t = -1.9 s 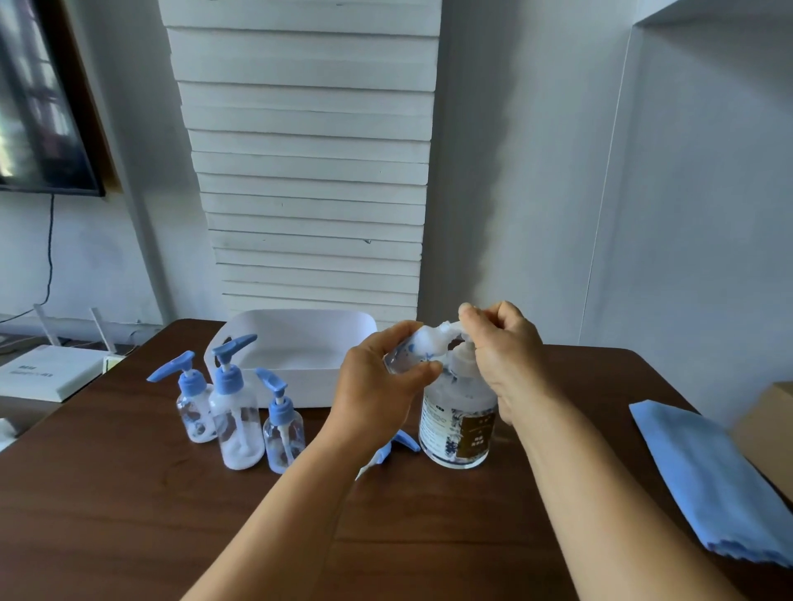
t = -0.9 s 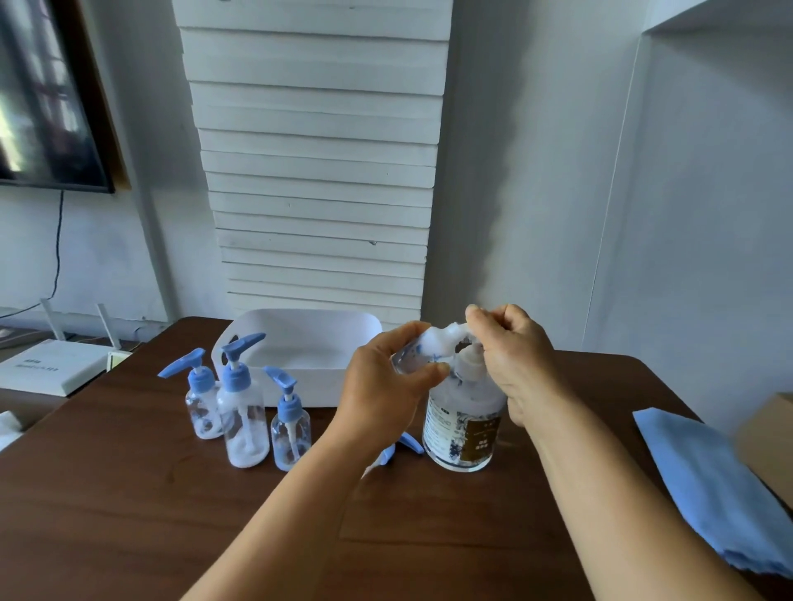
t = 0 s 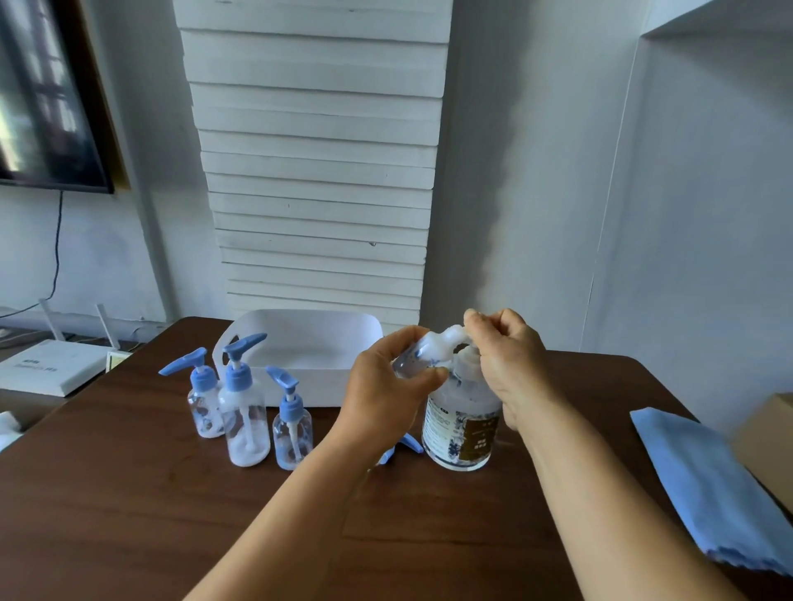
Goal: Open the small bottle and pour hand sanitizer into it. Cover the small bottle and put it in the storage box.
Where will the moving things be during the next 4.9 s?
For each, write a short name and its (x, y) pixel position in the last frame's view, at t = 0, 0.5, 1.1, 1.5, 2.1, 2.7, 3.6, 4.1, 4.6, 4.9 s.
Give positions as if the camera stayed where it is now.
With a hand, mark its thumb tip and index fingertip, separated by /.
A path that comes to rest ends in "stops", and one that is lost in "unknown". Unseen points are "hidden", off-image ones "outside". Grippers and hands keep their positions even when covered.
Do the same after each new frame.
small clear plastic bottle: (424, 353) (419, 350) (411, 356) (349, 381) (307, 451) (315, 470) (336, 473) stops
blue pump cap with tube: (394, 450) (394, 450) (394, 450) (394, 450) (360, 460) (363, 354) (348, 410) (346, 416) stops
left hand: (451, 367)/(448, 338) (441, 361)/(433, 333) (423, 362)/(420, 334) (364, 387)/(353, 346) (323, 458)/(317, 408) (334, 470)/(327, 422) (351, 477)/(347, 423) stops
right hand: (469, 308)/(474, 335) (479, 294)/(473, 328) (463, 297)/(458, 305) (403, 322)/(392, 309) (358, 421)/(371, 438) (366, 347)/(373, 356) (317, 437)/(336, 423) (316, 433)/(339, 422) (322, 440)/(338, 423) (326, 434)/(331, 420)

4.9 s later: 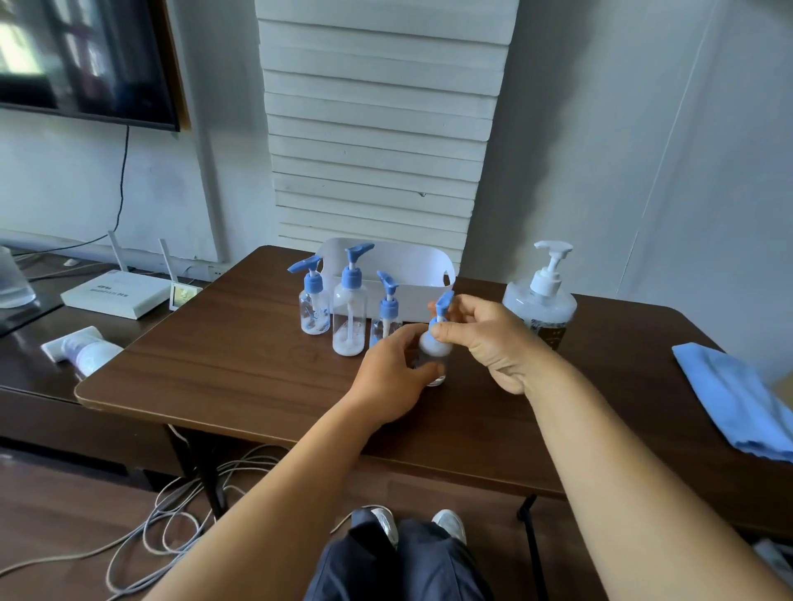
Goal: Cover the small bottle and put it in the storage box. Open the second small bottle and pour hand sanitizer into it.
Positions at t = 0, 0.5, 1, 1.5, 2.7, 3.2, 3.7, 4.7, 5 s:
small clear plastic bottle: (434, 357) (433, 357) (439, 245) (412, 282) (419, 282) stops
blue pump cap with tube: (441, 310) (445, 313) (470, 201) (423, 254) (427, 260) stops
small clear plastic bottle: (384, 331) (384, 331) hidden hidden (453, 345) (463, 342) (476, 332) (504, 279) (514, 262)
blue pump cap with tube: (388, 300) (388, 300) (388, 300) hidden (434, 289) (465, 293) (453, 268) (443, 366) (443, 366)
left hand: (441, 365)/(438, 328) (440, 365)/(442, 334) (431, 319)/(418, 287) (398, 305)/(398, 257) (473, 291)/(450, 306) (456, 281)/(432, 269) (466, 262)/(449, 273) (524, 285)/(496, 261) (527, 265)/(509, 238)
right hand: (424, 329)/(429, 317) (420, 324)/(432, 320) (443, 206)/(458, 204) (408, 259)/(416, 264) (425, 324)/(447, 311) (445, 318)/(464, 319) (471, 307)/(474, 324) (577, 234)/(569, 255) (574, 222)/(562, 244)

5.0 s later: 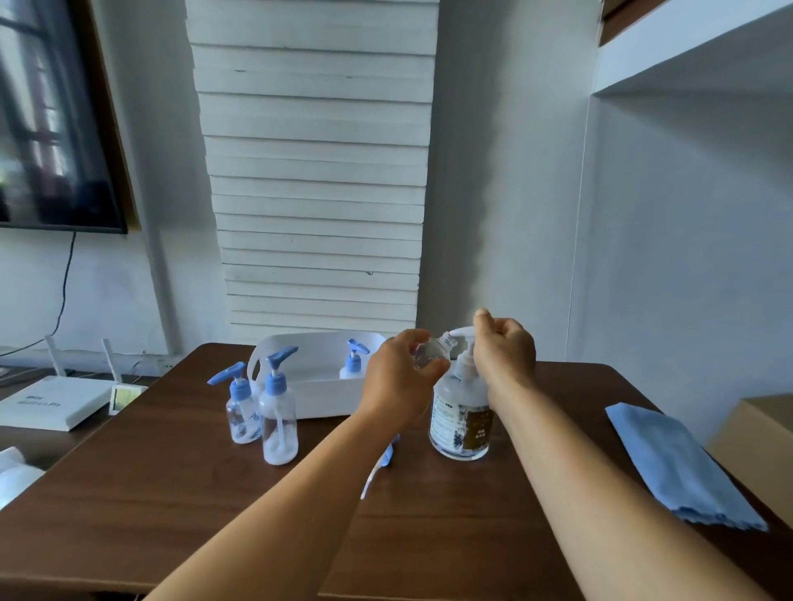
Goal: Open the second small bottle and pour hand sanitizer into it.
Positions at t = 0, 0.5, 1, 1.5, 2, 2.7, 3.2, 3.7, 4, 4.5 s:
right hand: (483, 308)/(477, 328) (467, 318)/(475, 334) (466, 313)/(474, 330) (464, 316)/(471, 333) (462, 326)/(468, 348) (464, 321)/(470, 339) (462, 323)/(468, 344) (465, 313)/(468, 331) (466, 319)/(469, 338) (467, 327)/(467, 343)

